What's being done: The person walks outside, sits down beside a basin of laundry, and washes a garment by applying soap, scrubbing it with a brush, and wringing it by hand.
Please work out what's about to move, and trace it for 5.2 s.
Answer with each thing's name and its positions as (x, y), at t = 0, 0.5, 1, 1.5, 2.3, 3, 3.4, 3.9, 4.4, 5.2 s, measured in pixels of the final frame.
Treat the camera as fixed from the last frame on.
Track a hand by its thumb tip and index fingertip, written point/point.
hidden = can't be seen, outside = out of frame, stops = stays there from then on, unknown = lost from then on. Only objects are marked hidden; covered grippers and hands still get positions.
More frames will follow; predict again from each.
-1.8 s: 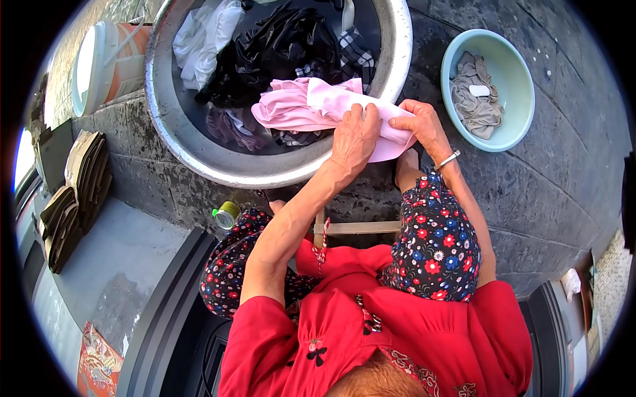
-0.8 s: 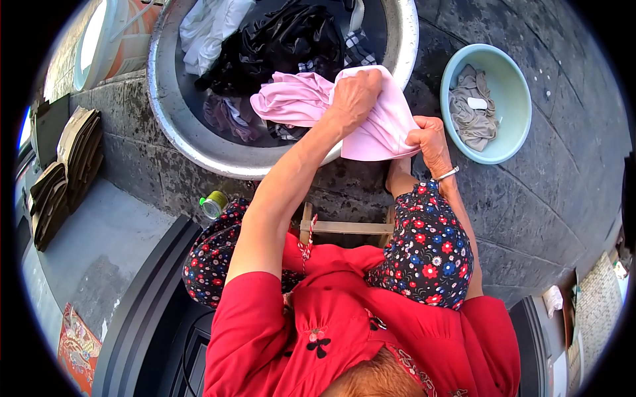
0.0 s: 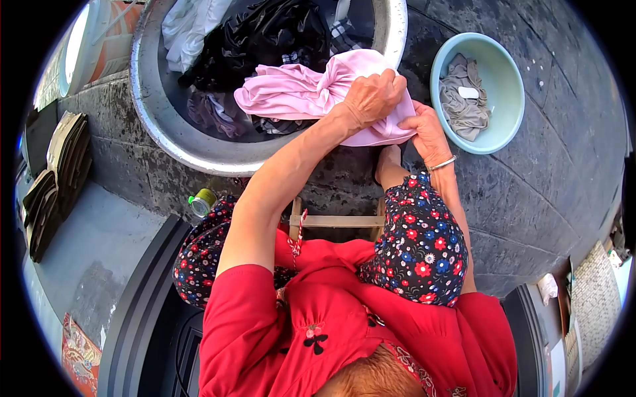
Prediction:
pink garment: (323, 96) (333, 92) (331, 70) (306, 72) (308, 74) (301, 82) (323, 84) (317, 76) (324, 69) (327, 84)
left hand: (396, 92)/(391, 88) (352, 136)/(342, 122) (404, 138)/(399, 133) (369, 62)/(361, 61) (373, 67)/(367, 70) (368, 47)/(357, 29) (317, 76)/(311, 58) (270, 53)/(285, 51) (275, 49)/(291, 43) (310, 54)/(325, 49)
right hand: (401, 125)/(392, 103) (407, 96)/(402, 74) (379, 30)/(360, 24) (394, 39)/(340, 42) (411, 45)/(342, 48) (381, 45)/(354, 47) (387, 40)/(367, 49) (392, 33)/(371, 36) (395, 27)/(375, 29) (301, 51)/(302, 44)

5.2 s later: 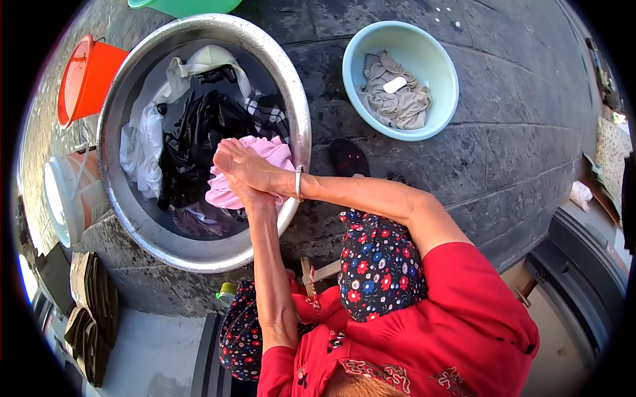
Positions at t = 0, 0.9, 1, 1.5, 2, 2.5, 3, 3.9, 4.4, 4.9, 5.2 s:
pink garment: (256, 169) (252, 174) (247, 177) (243, 168) (261, 161) (264, 165) (245, 174) (217, 184) (226, 182) (217, 196) (217, 194)
white soap bar: (395, 85) (391, 91) (393, 91) (259, 139) (313, 114) (339, 114) (232, 172) (162, 144) (173, 169) (184, 190) (188, 172)
small white soap sliver: hidden (228, 189) (225, 193) (235, 186) (243, 189) (239, 191) (247, 187) (208, 215) (205, 221) (208, 212) (209, 211)
left hand: (229, 155)/(241, 139) (211, 165)/(222, 157) (207, 169)/(219, 158) (217, 161)/(228, 147) (232, 163)/(238, 155) (234, 168)/(236, 163) (235, 165)/(239, 159) (199, 202)/(194, 193) (191, 210)/(191, 207) (192, 200)/(192, 195) (194, 199)/(193, 194)
right hand: (217, 163)/(224, 143) (386, 81)/(401, 73) (391, 84)/(397, 75) (258, 151)/(253, 132) (314, 130)/(311, 108) (335, 101)/(335, 92) (238, 173)/(232, 159) (158, 151)/(163, 131) (215, 119)/(209, 109) (184, 186)/(176, 173) (194, 180)/(178, 175)

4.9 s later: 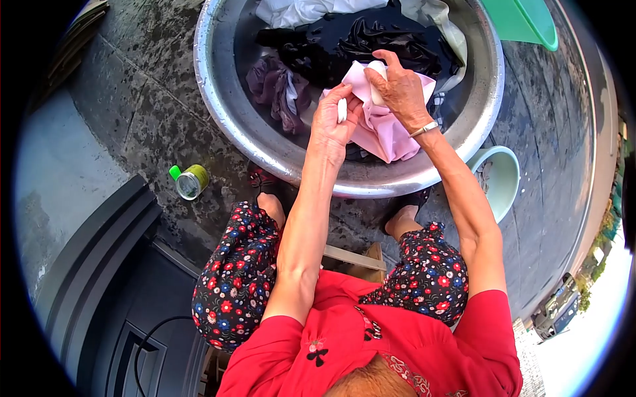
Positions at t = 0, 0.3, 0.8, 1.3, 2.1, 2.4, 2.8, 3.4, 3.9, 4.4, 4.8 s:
pink garment: (380, 117) (379, 115) (381, 107) (378, 113) (381, 105) (383, 103) (389, 108) (400, 96) (388, 99) (407, 99) (405, 96)
white soap bar: (377, 77) (404, 78) (442, 82) (390, 71) (438, 78) (442, 94) (424, 85) (471, 74) (435, 74) (478, 88) (490, 70)
small white soap sliver: (342, 110) (343, 111) (321, 106) (330, 110) (318, 110) (317, 109) (339, 112) (359, 116) (321, 112) hidden hidden
left hand: (348, 85)/(349, 81) (349, 87)/(350, 82) (323, 84)/(329, 79) (336, 86)/(351, 79) (325, 91)/(338, 77) (326, 90)/(337, 78) (352, 96)/(365, 73) (372, 98)/(374, 87) (326, 89)/(325, 85) (400, 58)/(397, 40) (376, 66)/(378, 55)
right hand: (369, 71)/(378, 55) (376, 80)/(377, 59) (441, 81)/(440, 67) (386, 74)/(393, 60) (435, 81)/(444, 66) (436, 94)/(442, 83) (411, 91)/(427, 88) (456, 68)/(457, 72) (429, 79)/(437, 81) (473, 82)/(470, 82) (483, 68)/(477, 66)

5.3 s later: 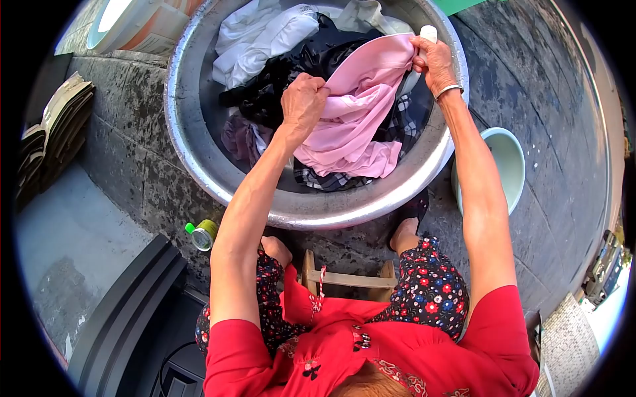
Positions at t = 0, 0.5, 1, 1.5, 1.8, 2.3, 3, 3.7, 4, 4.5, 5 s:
pink garment: (356, 111) (350, 119) (343, 117) (322, 151) (280, 186) (282, 176) (257, 187) (249, 193) (238, 206) (227, 187) (235, 185)
white soap bar: (428, 36) (345, 63) (362, 59) (287, 98) (163, 226) (193, 241) (196, 236) (196, 236) hidden hidden hidden
small white soap sliver: hidden (305, 120) (280, 118) (205, 191) (168, 238) (181, 238) (191, 237) (191, 237) hidden hidden hidden
green scrub brush: (190, 228) (190, 228) (190, 228) (190, 228) (190, 228) (190, 228) (189, 230) (186, 242) (198, 230) (199, 225) (207, 227)
left hand: (324, 92)/(326, 87) (318, 99)/(320, 103) (284, 92)/(288, 97) (290, 72)/(293, 80) (147, 208)/(156, 210) (184, 236)/(189, 239) (180, 247)/(181, 244) (184, 256)/(180, 257) (194, 244)/(194, 246) (203, 227)/(203, 225) (209, 217)/(210, 217)
right hand: (414, 38)/(415, 44) (340, 76)/(353, 65) (355, 63)/(369, 64) (287, 88)/(298, 93) (264, 112)/(266, 121) (286, 149)/(290, 155) (269, 191)/(274, 195) (259, 193)/(261, 195) (244, 203)/(246, 208) (240, 207)/(242, 215) (237, 208)/(239, 218)

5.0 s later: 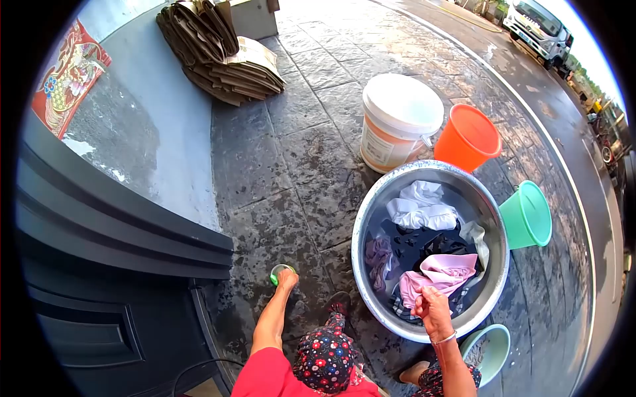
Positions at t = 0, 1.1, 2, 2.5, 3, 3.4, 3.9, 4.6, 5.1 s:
pink garment: (437, 277) (435, 279) (436, 280) (451, 285) (460, 287) (451, 288) (441, 284) (496, 252) (561, 223)
left hand: (293, 274)/(291, 274) (288, 280)/(286, 279) (288, 283)/(282, 284) (282, 287)/(281, 285) (281, 277)/(278, 277) (324, 257)/(319, 250) (438, 265)/(432, 262) (536, 244)/(531, 245) (572, 190)/(570, 180)
right hand: (427, 287)/(418, 292) (420, 289)/(413, 294) (418, 290)/(411, 295) (426, 289)/(416, 294) (435, 289)/(427, 294) (478, 279)/(473, 281) (468, 263)/(474, 261) (520, 248)/(510, 249) (575, 202)/(563, 201)

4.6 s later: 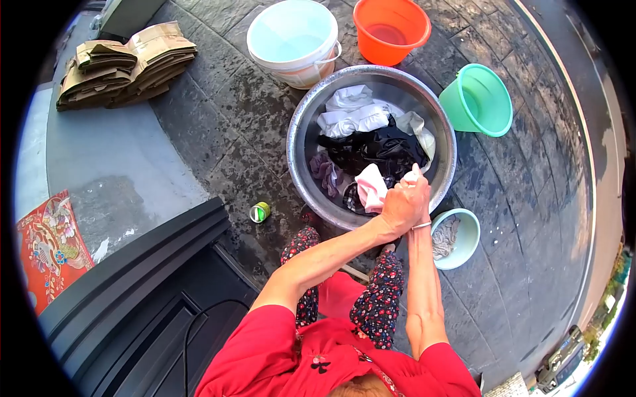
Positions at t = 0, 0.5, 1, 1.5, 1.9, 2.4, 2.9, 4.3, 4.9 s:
pink garment: (378, 187) (415, 190) (404, 130) (348, 119) (331, 115) (350, 133) (390, 133) (381, 158) (355, 154)
left hand: (423, 180)/(417, 180) (454, 144)/(451, 131) (389, 75)/(388, 69) (186, 119)/(190, 120) (197, 156)/(200, 156) (185, 143)/(187, 143) (326, 132)/(359, 112) (372, 121)/(376, 120) (121, 114)/(123, 116)
right hand: (416, 174)/(404, 175) (455, 160)/(436, 157) (441, 125)/(430, 122) (365, 111)/(371, 116) (336, 124)/(342, 127) (335, 158)/(340, 160) (358, 151)/(364, 147) (393, 184)/(399, 185) (389, 182)/(401, 181)

